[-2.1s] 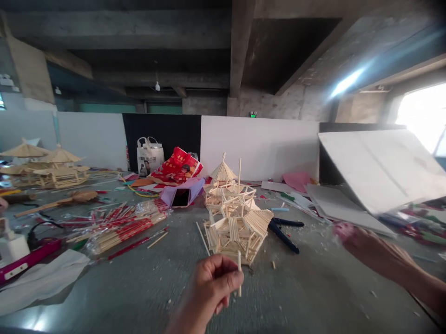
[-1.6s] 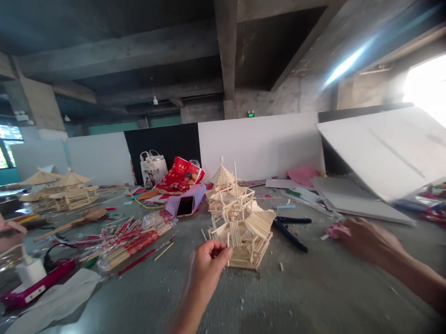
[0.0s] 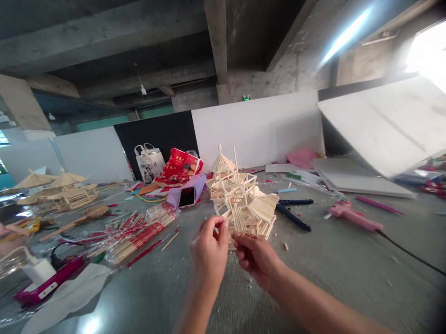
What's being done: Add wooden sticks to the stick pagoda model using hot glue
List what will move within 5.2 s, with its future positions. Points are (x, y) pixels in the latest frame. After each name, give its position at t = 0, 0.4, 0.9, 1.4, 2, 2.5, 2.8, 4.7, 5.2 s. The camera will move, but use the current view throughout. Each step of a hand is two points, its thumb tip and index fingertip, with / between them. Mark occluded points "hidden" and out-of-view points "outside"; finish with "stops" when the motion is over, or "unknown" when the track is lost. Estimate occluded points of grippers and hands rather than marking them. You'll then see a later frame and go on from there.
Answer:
thin wooden stick: (170, 241) (170, 241) (170, 241) (170, 241) (170, 241) (170, 241) (170, 241) hidden (184, 227)
left hand: (225, 223)/(224, 221) (222, 219)/(226, 212) (232, 223)/(232, 232) (233, 222)/(232, 237) (234, 222)/(232, 237) (234, 221)/(232, 237) (234, 221)/(232, 236) (189, 229)/(184, 227) (186, 227)/(184, 237)

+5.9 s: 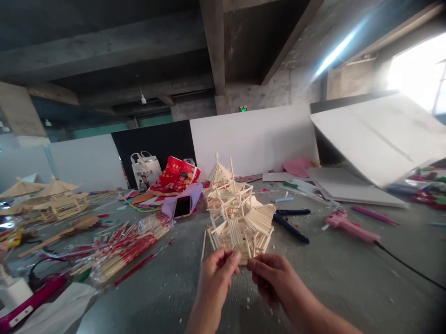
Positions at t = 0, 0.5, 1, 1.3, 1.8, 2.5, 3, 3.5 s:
thin wooden stick: (242, 266) (236, 257) (236, 258) (236, 258) (234, 258) (232, 258) (233, 258) (245, 283)
left hand: (241, 252)/(241, 263) (236, 259)/(236, 268) (236, 262)/(237, 272) (236, 264)/(237, 276) (236, 265)/(237, 277) (236, 267)/(237, 280) (236, 267)/(237, 281) (243, 287)/(251, 262)
right hand: (249, 259)/(255, 279) (248, 245)/(247, 255) (250, 243)/(247, 254) (249, 243)/(246, 253) (249, 243)/(245, 253) (248, 244)/(242, 252) (246, 243)/(242, 249) (261, 297)/(263, 317)

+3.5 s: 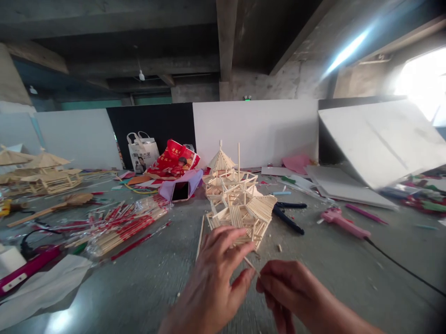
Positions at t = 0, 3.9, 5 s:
thin wooden stick: (252, 265) (157, 257) (164, 246)
dark blue cutting pliers: (286, 213) (189, 263) (197, 269)
left hand: (245, 270)/(254, 247) (151, 264)/(160, 262) (150, 261)/(163, 254)
right hand: (261, 280)/(262, 297) (188, 286)/(193, 287) (184, 275)/(193, 292)

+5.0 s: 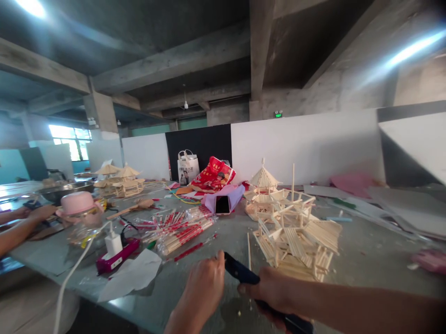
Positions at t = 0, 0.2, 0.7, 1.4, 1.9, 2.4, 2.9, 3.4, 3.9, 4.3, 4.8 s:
thin wooden stick: (224, 255) (225, 253) (234, 257) (309, 299) (324, 283) (304, 264) (299, 258) stops
dark blue cutting pliers: (256, 286) (257, 285) (427, 259) (350, 241) (355, 243) stops
left hand: (214, 266)/(223, 263) (220, 255)/(223, 257) (243, 252)/(241, 259) (314, 284)/(309, 291) (321, 269)/(322, 280) (292, 255)/(294, 263) (286, 251)/(288, 260) (290, 252)/(291, 259) (290, 254)/(290, 261) stops
right hand: (246, 289)/(261, 309) (243, 279)/(258, 303) (373, 245)/(369, 250) (357, 236)/(364, 249) (334, 305)/(340, 323) (318, 262)/(329, 285) (315, 256)/(314, 266) (311, 253)/(308, 262) (314, 254)/(311, 263) (313, 254)/(309, 262) (311, 253)/(307, 261)

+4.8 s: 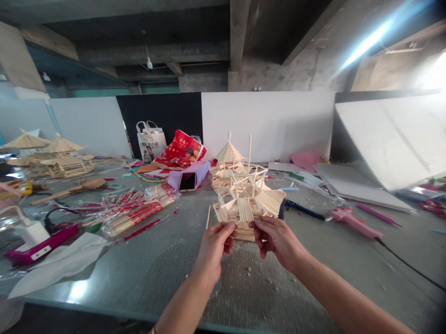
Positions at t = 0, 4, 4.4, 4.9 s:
thin wooden stick: (243, 224) (260, 246) (262, 230) (249, 223)
left hand: (234, 224)/(236, 230) (263, 242)/(266, 248) (265, 228)/(267, 233) (238, 219)/(238, 219)

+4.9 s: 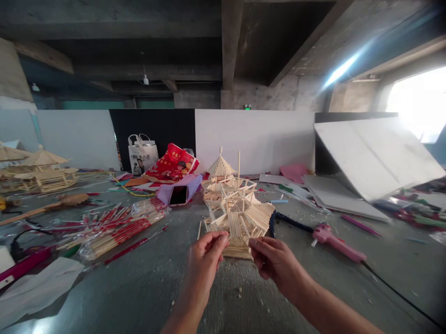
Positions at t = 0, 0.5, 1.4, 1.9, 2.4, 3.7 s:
left hand: (227, 236)/(228, 236) (228, 238)/(229, 240) (228, 240)/(229, 242) (229, 241)/(228, 244) stops
right hand: (252, 240)/(255, 255) (249, 236)/(251, 248) (246, 234)/(250, 245) (245, 234)/(248, 245) (250, 233)/(246, 241) (243, 230)/(242, 238)

